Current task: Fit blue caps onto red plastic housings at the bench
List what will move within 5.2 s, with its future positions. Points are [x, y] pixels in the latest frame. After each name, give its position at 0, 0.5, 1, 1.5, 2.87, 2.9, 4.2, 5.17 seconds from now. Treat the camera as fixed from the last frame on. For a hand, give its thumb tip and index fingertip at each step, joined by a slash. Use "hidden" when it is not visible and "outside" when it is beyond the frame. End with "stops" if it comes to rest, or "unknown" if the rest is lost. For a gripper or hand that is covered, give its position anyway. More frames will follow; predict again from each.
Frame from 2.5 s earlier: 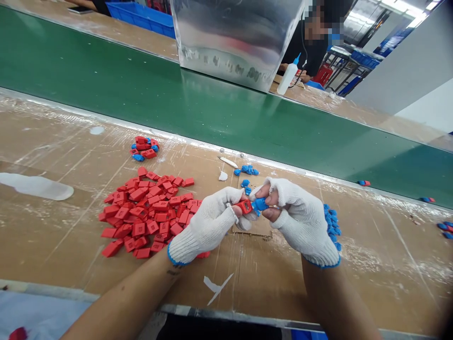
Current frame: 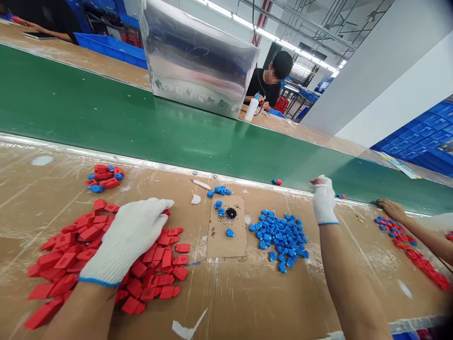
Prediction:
red plastic housing: hidden [193, 210] [200, 221] [208, 235] [185, 205] [185, 205] [209, 231] [210, 248]
blue plastic cap: hidden hidden [268, 204] [214, 228] [231, 213] [231, 213] [220, 228] [219, 246]
left hand: [161, 211]/[168, 204] [199, 218]/[194, 207] [207, 227]/[209, 233] [219, 230]/[210, 243] [191, 206]/[186, 201] [191, 206]/[186, 201] [217, 239]/[211, 235] [211, 251]/[212, 261]
right hand: [315, 179]/[306, 179] [273, 214]/[265, 210] [269, 208]/[267, 203] [227, 234]/[222, 254] [242, 211]/[237, 215] [243, 212]/[236, 216] [221, 230]/[224, 236] [213, 271]/[210, 252]

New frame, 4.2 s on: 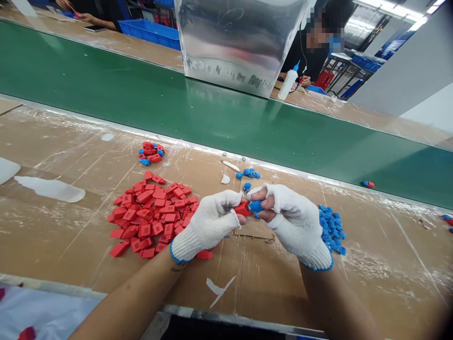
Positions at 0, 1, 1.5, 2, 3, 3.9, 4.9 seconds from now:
red plastic housing: [242, 209] [246, 223] [391, 202] [372, 187] [326, 173] stops
blue plastic cap: [256, 206] [257, 223] [402, 204] [380, 187] [322, 174] stops
red plastic housing: hidden hidden hidden hidden [181, 177] [211, 180] [215, 181]
left hand: [251, 217]/[244, 212] [251, 226]/[245, 236] [183, 175]/[186, 169] [170, 192]/[182, 186] [192, 183]/[177, 175] [218, 187]/[212, 183] [220, 189]/[214, 182]
right hand: [257, 209]/[261, 215] [256, 244]/[247, 226] [421, 182]/[389, 192] [380, 166]/[371, 172] [322, 157]/[323, 154] [305, 191]/[302, 193] [271, 197]/[263, 185]

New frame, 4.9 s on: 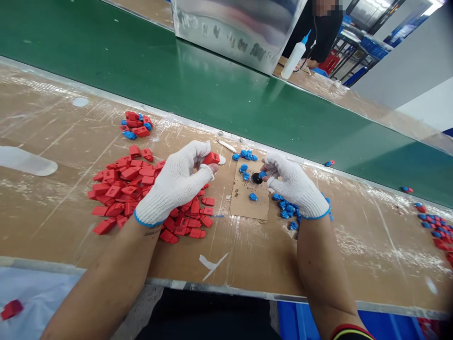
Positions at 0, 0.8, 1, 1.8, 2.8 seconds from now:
red plastic housing: [211, 159] [212, 158] [212, 159] [212, 158] [233, 186]
left hand: [216, 168]/[210, 159] [215, 166]/[210, 159] [215, 168]/[212, 159] [216, 168]/[215, 162] [240, 191]/[232, 186]
right hand: [268, 180]/[261, 167] [263, 181]/[260, 173] [263, 182]/[259, 172] [270, 183]/[263, 167] [257, 187]/[277, 179]

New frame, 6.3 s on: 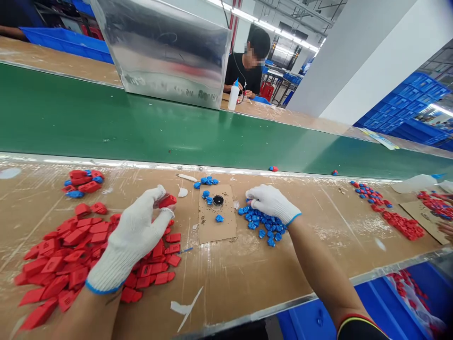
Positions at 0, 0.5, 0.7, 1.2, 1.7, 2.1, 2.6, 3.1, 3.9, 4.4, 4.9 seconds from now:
red plastic housing: [167, 201] [167, 207] [172, 212] [186, 224] [181, 194] [190, 196] [191, 196] [204, 214] [207, 215] [222, 198] hidden
blue plastic cap: hidden hidden hidden [193, 222] [230, 195] [231, 197] [235, 195] [216, 207] [213, 212] [227, 193] hidden
right hand: [255, 202]/[253, 205] [244, 202]/[242, 202] [245, 190]/[239, 190] [201, 215]/[202, 230] [224, 196]/[226, 200] [227, 199]/[224, 204] [229, 198]/[230, 200] [197, 210]/[196, 204] [199, 213]/[197, 226] [223, 194]/[216, 193] [258, 148]/[260, 146]

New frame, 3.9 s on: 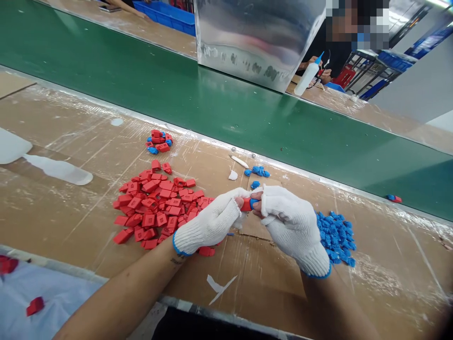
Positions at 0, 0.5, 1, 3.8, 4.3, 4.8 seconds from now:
red plastic housing: [246, 204] [273, 194] hidden [384, 192] stops
blue plastic cap: [253, 203] [325, 199] hidden [395, 190] stops
left hand: [251, 196]/[246, 215] [250, 199]/[244, 212] [209, 159]/[211, 174] unknown
right hand: [259, 207]/[257, 221] [320, 202]/[288, 192] [335, 148]/[337, 146] [328, 212]/[329, 221] [371, 243]/[361, 245] [314, 220]/[308, 221]

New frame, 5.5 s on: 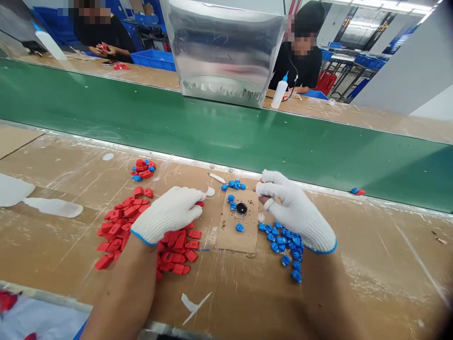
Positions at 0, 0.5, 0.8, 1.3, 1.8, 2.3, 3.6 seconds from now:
red plastic housing: [200, 203] [211, 195] [209, 192] [206, 192] [206, 192] [219, 204] hidden
blue plastic cap: hidden [241, 205] [239, 207] [246, 207] [245, 207] [243, 200] [226, 228]
left hand: [196, 207]/[200, 210] [213, 197]/[214, 195] [214, 195]/[212, 193] [212, 193]/[207, 189] [211, 192]/[210, 190] [218, 202]/[217, 202] [239, 226]/[225, 221]
right hand: [272, 200]/[266, 206] [251, 210]/[241, 204] [248, 211]/[240, 207] [256, 209]/[241, 189] [255, 210]/[242, 198] [245, 205]/[248, 196] [211, 240]/[215, 239]

